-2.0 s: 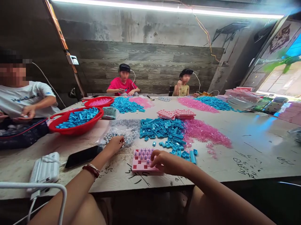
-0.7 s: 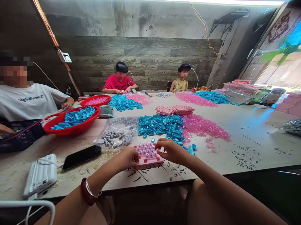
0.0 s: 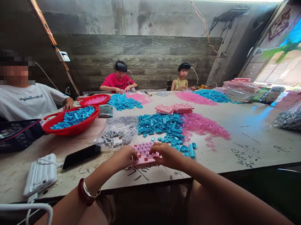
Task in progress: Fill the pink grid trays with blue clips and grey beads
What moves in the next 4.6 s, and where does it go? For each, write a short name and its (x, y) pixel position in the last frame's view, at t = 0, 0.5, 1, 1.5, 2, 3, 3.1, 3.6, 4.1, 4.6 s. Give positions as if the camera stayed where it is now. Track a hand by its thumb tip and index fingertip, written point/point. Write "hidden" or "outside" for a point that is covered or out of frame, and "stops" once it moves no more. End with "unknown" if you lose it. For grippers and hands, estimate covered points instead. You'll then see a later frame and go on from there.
left hand: (134, 162)/(138, 165) (135, 165)/(138, 160) (134, 165)/(135, 156) (133, 165)/(134, 160) (135, 161)/(134, 161) (135, 162)/(130, 163) (135, 161)/(131, 162) (135, 162)/(135, 163) (135, 162)/(135, 160) (136, 161)/(131, 163)
right hand: (156, 157)/(150, 157) (145, 165)/(144, 162) (138, 162)/(137, 158) (137, 162)/(136, 161) (135, 164)/(134, 164) (136, 165)/(136, 164) (136, 164)/(136, 161) (144, 157)/(140, 157) (136, 163)/(137, 159) (136, 164)/(137, 163)

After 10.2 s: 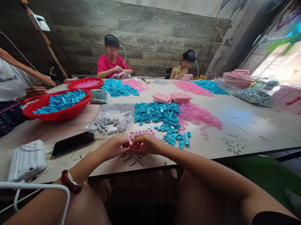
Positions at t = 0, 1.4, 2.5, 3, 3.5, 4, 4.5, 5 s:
small blue clip: (149, 127) (149, 127) (149, 127) (149, 127) (149, 127) (149, 127) (156, 128) (151, 130)
right hand: (133, 151)/(132, 150) (134, 148)/(135, 148) (133, 146)/(134, 148) (132, 146)/(133, 147) (134, 148)/(134, 148) (154, 130)/(151, 127) (160, 127)/(153, 125) (153, 131)/(149, 131)

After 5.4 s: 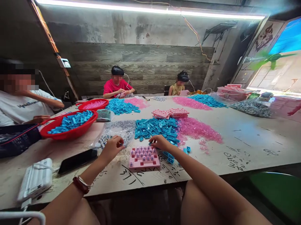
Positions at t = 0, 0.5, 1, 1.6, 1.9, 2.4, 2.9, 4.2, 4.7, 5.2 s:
pink grid tray: (144, 158) (143, 160) (142, 167) (143, 170) (142, 169) (144, 171) stops
small blue clip: (151, 142) (139, 148) (138, 154) (138, 156) (139, 156) (136, 154) (134, 154) hidden hidden hidden
left hand: (124, 146)/(122, 145) (130, 148)/(132, 147) (131, 155)/(135, 157) (131, 157)/(132, 157) (131, 156)/(132, 157) (131, 159)/(132, 157) (132, 159)/(132, 159) (130, 158)/(129, 159) (132, 158)/(128, 159) (133, 158)/(128, 158)
right hand: (152, 145)/(149, 142) (141, 150)/(137, 148) (142, 156)/(135, 156) (142, 157)/(135, 157) (142, 157)/(135, 157) (138, 156)/(134, 153) (137, 156)/(135, 154) (132, 159)/(133, 165) stops

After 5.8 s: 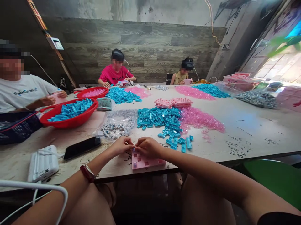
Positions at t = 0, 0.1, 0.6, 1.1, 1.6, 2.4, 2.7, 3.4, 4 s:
pink grid tray: (147, 158) (147, 158) (147, 156) (147, 156) (147, 156) (133, 160) stops
small blue clip: (144, 128) (144, 128) (148, 129) (151, 129) (155, 130) (155, 148) (156, 141) stops
left hand: (136, 147)/(131, 147) (136, 146)/(131, 147) (114, 133)/(116, 131) (117, 133)/(118, 133) (132, 134)/(134, 133) (144, 145)/(150, 143) (143, 146)/(148, 145) (143, 146)/(149, 147) (143, 146)/(147, 148)
right hand: (135, 148)/(137, 153) (135, 146)/(137, 150) (149, 134)/(144, 134) (154, 132)/(147, 128) (157, 132)/(150, 129) (157, 153)/(149, 151) (159, 145)/(151, 144) (159, 144)/(151, 143) (159, 143)/(150, 141)

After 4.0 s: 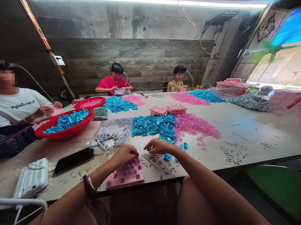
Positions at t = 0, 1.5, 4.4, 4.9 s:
small blue clip: (149, 149) (149, 149) (150, 139) (146, 144)
right hand: (153, 152)/(144, 151) (152, 152)/(143, 149) (149, 142)/(149, 139) (145, 147)/(146, 146)

